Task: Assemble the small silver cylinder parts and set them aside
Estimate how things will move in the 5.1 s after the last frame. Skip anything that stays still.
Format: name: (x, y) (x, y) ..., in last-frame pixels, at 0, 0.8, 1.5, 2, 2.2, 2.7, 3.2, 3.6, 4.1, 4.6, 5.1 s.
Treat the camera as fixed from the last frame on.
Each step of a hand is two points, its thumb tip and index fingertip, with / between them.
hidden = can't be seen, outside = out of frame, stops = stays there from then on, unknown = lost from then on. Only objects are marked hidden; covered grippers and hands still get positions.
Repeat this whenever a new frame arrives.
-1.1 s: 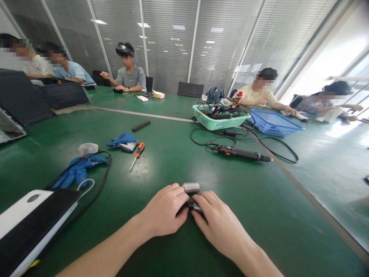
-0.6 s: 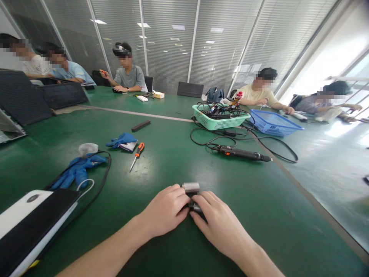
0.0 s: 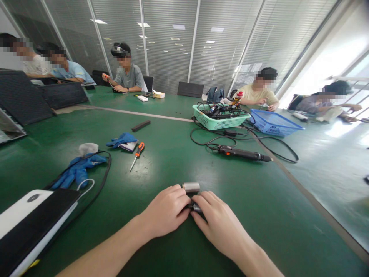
left hand: (189, 209)/(188, 210) (188, 208)/(187, 209) (187, 207)/(186, 209) (185, 205)/(186, 207) (184, 204)/(185, 206) (185, 207)/(185, 208) (185, 209)/(186, 209) (187, 209)/(185, 211) (193, 211)/(183, 214) (186, 199)/(189, 192) (185, 198)/(191, 192)
right hand: (197, 210)/(192, 206) (197, 210)/(191, 205) (198, 210)/(191, 204) (197, 210)/(191, 204) (197, 209)/(191, 204) (197, 210)/(191, 204) (196, 214)/(190, 207) (200, 213)/(191, 214) (199, 213)/(193, 216) (254, 195)/(242, 190) (264, 192)/(261, 180)

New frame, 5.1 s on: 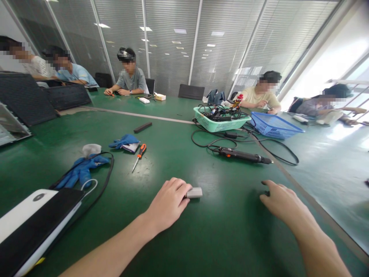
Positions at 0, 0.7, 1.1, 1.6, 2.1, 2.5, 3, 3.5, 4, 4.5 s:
smooth silver cylinder motor: (194, 192) (195, 204) (199, 204) (199, 204) (200, 206) stops
left hand: (187, 199)/(193, 193) (187, 207)/(195, 202) (186, 210)/(192, 203) (189, 209)/(192, 204) (191, 213)/(192, 208) (187, 210)/(190, 209) stops
right hand: (265, 194)/(262, 182) (199, 209)/(192, 204) (205, 211)/(197, 203) (203, 211)/(194, 202) (197, 210)/(195, 209) (198, 211)/(195, 209) (198, 211)/(192, 207) stops

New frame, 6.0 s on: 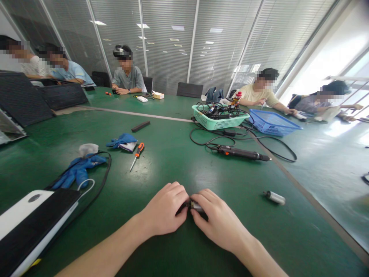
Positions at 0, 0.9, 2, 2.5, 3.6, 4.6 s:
small silver motor with dark slot: (276, 198) (276, 198) (276, 198) (276, 198) hidden (201, 201)
smooth silver cylinder motor: (197, 205) (198, 205) (198, 207) (198, 207) hidden (197, 192)
left hand: (184, 207)/(185, 208) (183, 206)/(184, 208) (185, 206)/(186, 207) (186, 207)/(187, 209) (187, 205)/(186, 205) (183, 199)/(191, 195)
right hand: (195, 209)/(189, 204) (197, 209)/(191, 204) (198, 212)/(189, 203) (198, 211)/(190, 203) (263, 182)/(259, 177) (204, 211)/(192, 188)

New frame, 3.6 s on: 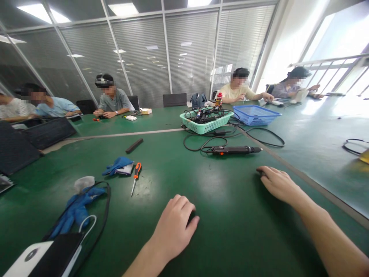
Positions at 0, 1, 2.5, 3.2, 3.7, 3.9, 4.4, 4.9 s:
small silver motor with dark slot: hidden (207, 211) (207, 223) stops
smooth silver cylinder motor: hidden (202, 202) (204, 199) (204, 199) (204, 199) (204, 199) (201, 194) (203, 196)
left hand: (195, 218)/(195, 218) (191, 212)/(198, 206) (195, 225)/(198, 224) (196, 226)/(197, 229) stops
right hand: (262, 174)/(257, 170) (213, 220)/(197, 199) (214, 229)/(208, 226) (214, 228)/(208, 229) (212, 230)/(208, 228) (207, 223)/(206, 223) (213, 201)/(201, 189) (215, 203)/(201, 190)

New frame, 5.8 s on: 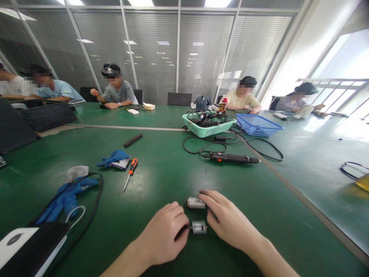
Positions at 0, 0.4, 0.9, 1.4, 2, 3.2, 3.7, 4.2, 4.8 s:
right hand: (213, 210)/(198, 198) (197, 233)/(195, 234) (200, 231)/(198, 232) (198, 230)/(196, 228) stops

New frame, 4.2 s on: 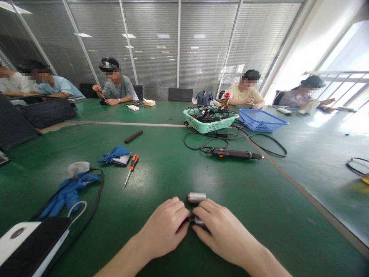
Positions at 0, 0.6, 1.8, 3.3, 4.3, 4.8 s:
small silver motor with dark slot: (199, 221) (199, 221) (200, 221) (200, 221) (201, 230) (240, 215)
left hand: (186, 222)/(186, 225) (186, 222)/(187, 226) (185, 220)/(185, 225) (186, 220)/(186, 225) (193, 224)/(189, 228) (189, 220)/(187, 222)
right hand: (198, 225)/(197, 225) (199, 225)/(197, 224) (199, 225)/(197, 224) (200, 225)/(198, 225) (204, 231)/(198, 229) (257, 197)/(247, 196)

